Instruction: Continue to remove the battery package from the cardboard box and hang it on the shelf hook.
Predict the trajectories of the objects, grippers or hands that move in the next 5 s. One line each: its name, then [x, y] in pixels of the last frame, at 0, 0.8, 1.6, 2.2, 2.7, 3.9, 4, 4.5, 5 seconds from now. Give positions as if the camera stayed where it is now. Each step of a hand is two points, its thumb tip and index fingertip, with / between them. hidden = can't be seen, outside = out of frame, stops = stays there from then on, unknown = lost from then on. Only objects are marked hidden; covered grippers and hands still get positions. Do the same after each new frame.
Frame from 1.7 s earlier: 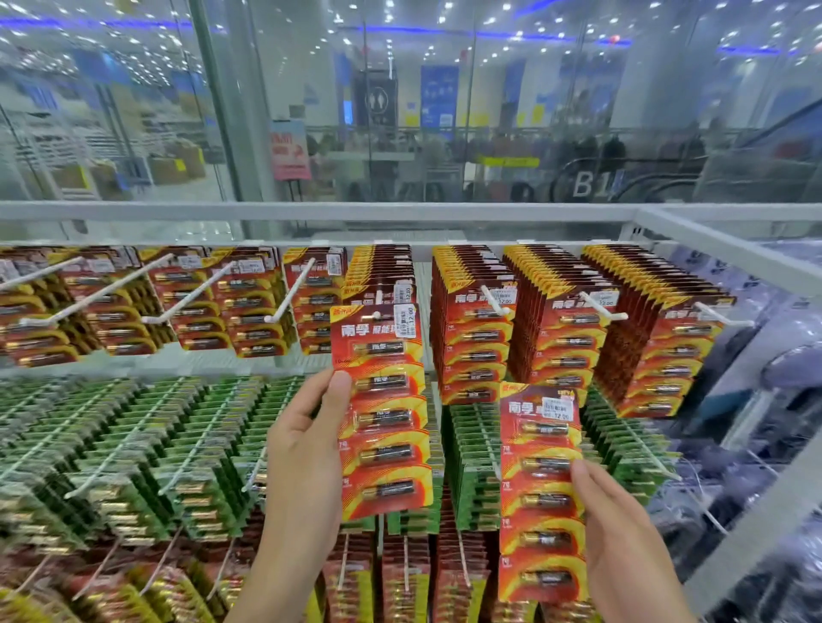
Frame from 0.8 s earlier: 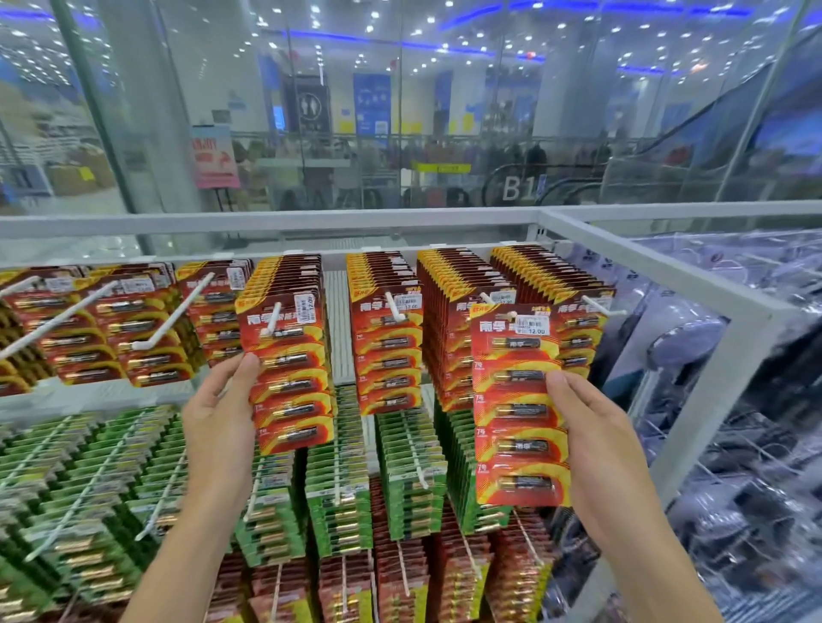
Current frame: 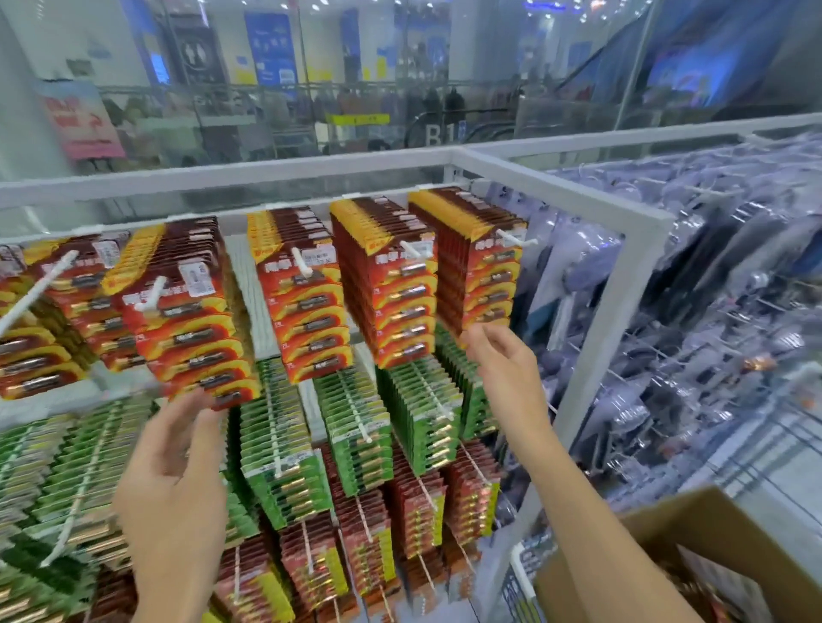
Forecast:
red battery pack: hidden [672, 571] [640, 603] [625, 564] [600, 566] [421, 461] [376, 465] [234, 452] [179, 409]
red battery pack: hidden outside outside outside outside [562, 456] [522, 449] [411, 418] [374, 419]
left hand: [210, 408]/[211, 388] [634, 584]/[644, 582] [648, 603]/[626, 612] [635, 573]/[623, 554] [603, 569]/[593, 554] [388, 450]/[394, 436] [344, 453]/[353, 437] [175, 447]/[187, 417] [122, 400]/[153, 383]
right hand: [473, 327]/[462, 328] outside outside outside outside [574, 418]/[553, 415] [532, 406]/[513, 409] [416, 372]/[405, 358] [371, 366]/[380, 343]

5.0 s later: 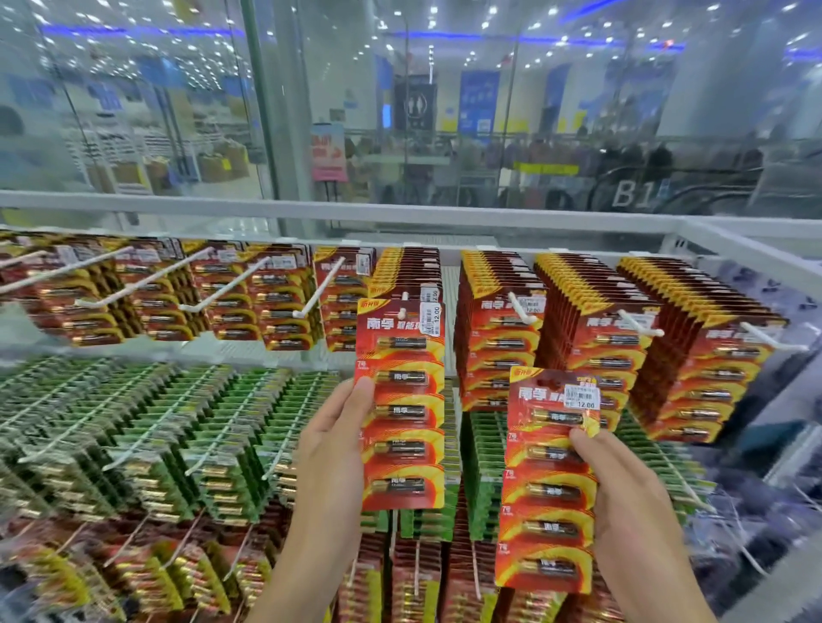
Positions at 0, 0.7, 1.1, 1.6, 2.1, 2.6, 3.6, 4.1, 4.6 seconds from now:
red battery pack: [401, 403] [401, 368] [403, 363] [404, 356] stops
red battery pack: [548, 479] [533, 411] [509, 372] [501, 363] stops
left hand: [370, 383]/[387, 376] [377, 351]/[395, 350] [380, 355]/[394, 353] [385, 425]/[388, 415] outside outside outside outside outside
right hand: [568, 427]/[572, 405] [554, 351]/[556, 349] [524, 323]/[509, 334] [542, 392]/[534, 391] outside outside outside outside outside

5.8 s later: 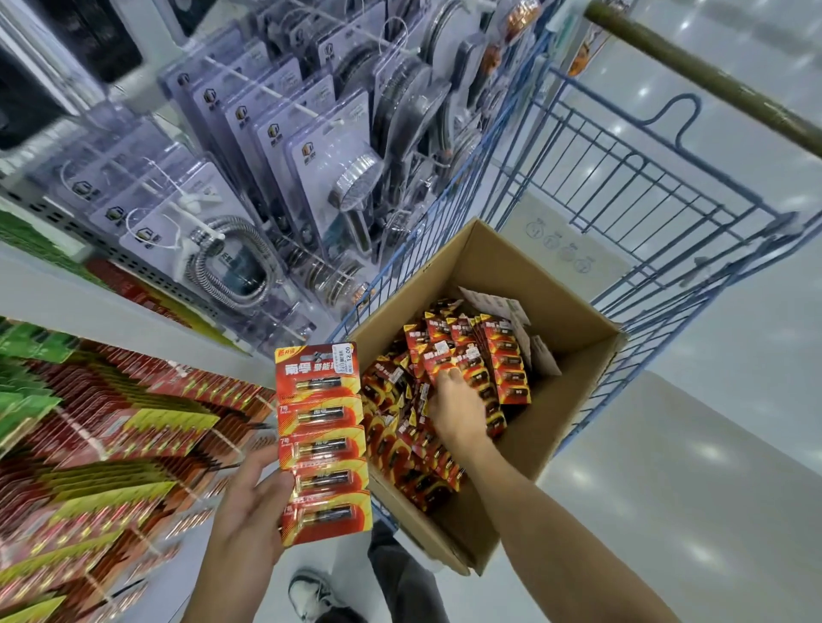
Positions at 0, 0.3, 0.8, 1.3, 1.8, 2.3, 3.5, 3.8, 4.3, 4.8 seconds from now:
red battery pack: [322, 442] [327, 438] [319, 443] [304, 434] [35, 528] hidden hidden hidden hidden hidden
red battery pack: [444, 379] [443, 374] [448, 384] [432, 395] [184, 498] hidden hidden hidden hidden hidden
left hand: [302, 464]/[299, 446] [298, 466]/[302, 441] [287, 473]/[292, 446] [250, 477]/[265, 448] outside unknown
right hand: [439, 398]/[437, 377] [441, 379]/[449, 368] [445, 398]/[474, 379] [439, 396]/[444, 382] [242, 488]/[215, 463] unknown

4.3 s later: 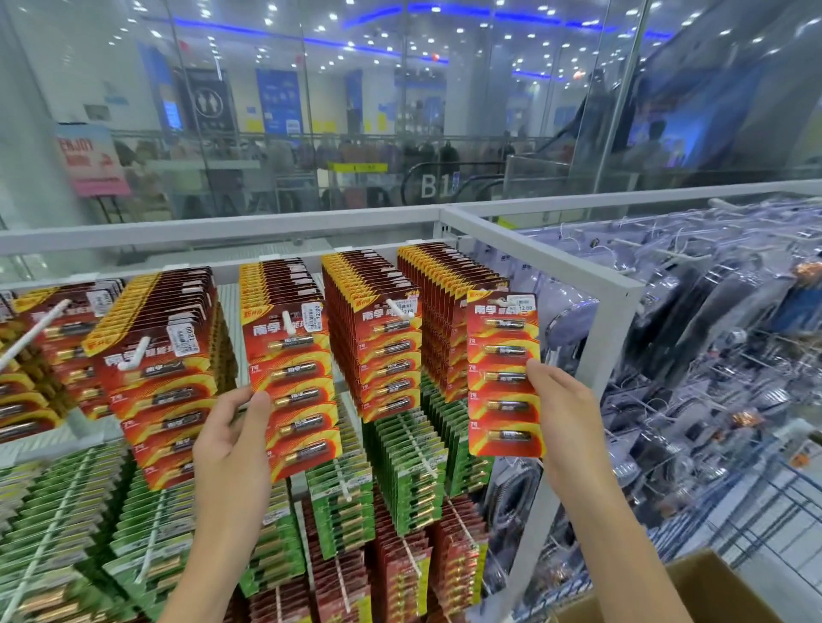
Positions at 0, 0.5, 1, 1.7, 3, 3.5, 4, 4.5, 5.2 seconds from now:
red battery pack: [503, 374] [477, 348] stops
left hand: [267, 387]/[271, 379] [261, 421]/[262, 402] [420, 547]/[423, 541] outside outside outside outside outside/[614, 598] outside/[375, 618]
right hand: [526, 358]/[505, 365] [511, 352]/[495, 358] [540, 532]/[531, 520] outside outside outside outside outside outside/[507, 614]

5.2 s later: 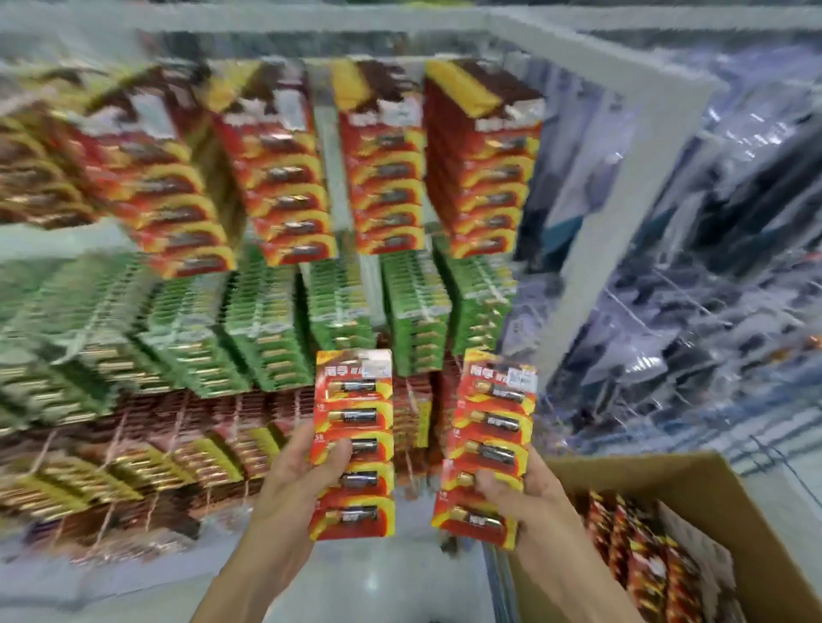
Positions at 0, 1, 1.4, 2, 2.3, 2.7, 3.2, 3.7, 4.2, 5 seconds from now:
red battery pack: [353, 444] outside outside outside outside outside outside outside outside hidden
red battery pack: [487, 448] outside outside outside outside [45, 238] [113, 171] [109, 161] [109, 161] hidden
left hand: [341, 443]/[343, 411] outside outside outside outside outside outside outside [0, 347]/[36, 345] [400, 567]/[406, 578]
right hand: [465, 465]/[467, 437] outside outside outside/[34, 240] outside/[46, 217] [16, 197]/[15, 212] [113, 150]/[101, 171] [107, 174]/[131, 169] [140, 375]/[172, 356] outside

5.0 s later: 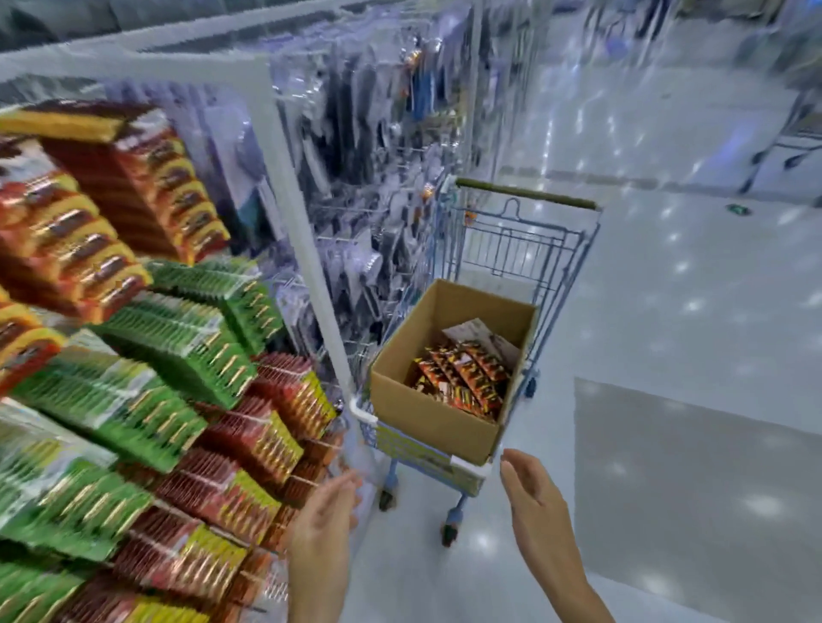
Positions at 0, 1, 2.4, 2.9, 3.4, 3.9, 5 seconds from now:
red battery pack: hidden [461, 391] [396, 369] [387, 387] [374, 347] [331, 315] outside
red battery pack: hidden hidden [435, 405] [432, 414] [439, 322] [393, 279] [106, 400]
left hand: [359, 475]/[367, 472] [459, 388]/[456, 401] [390, 361]/[378, 364] [373, 380]/[365, 380] [369, 336]/[359, 333] [326, 309]/[306, 293] outside
right hand: [508, 458]/[503, 450] [522, 352]/[516, 350] [431, 402]/[436, 404] [441, 405]/[438, 408] [449, 333]/[443, 321] [401, 276]/[391, 272] [106, 355]/[94, 377]

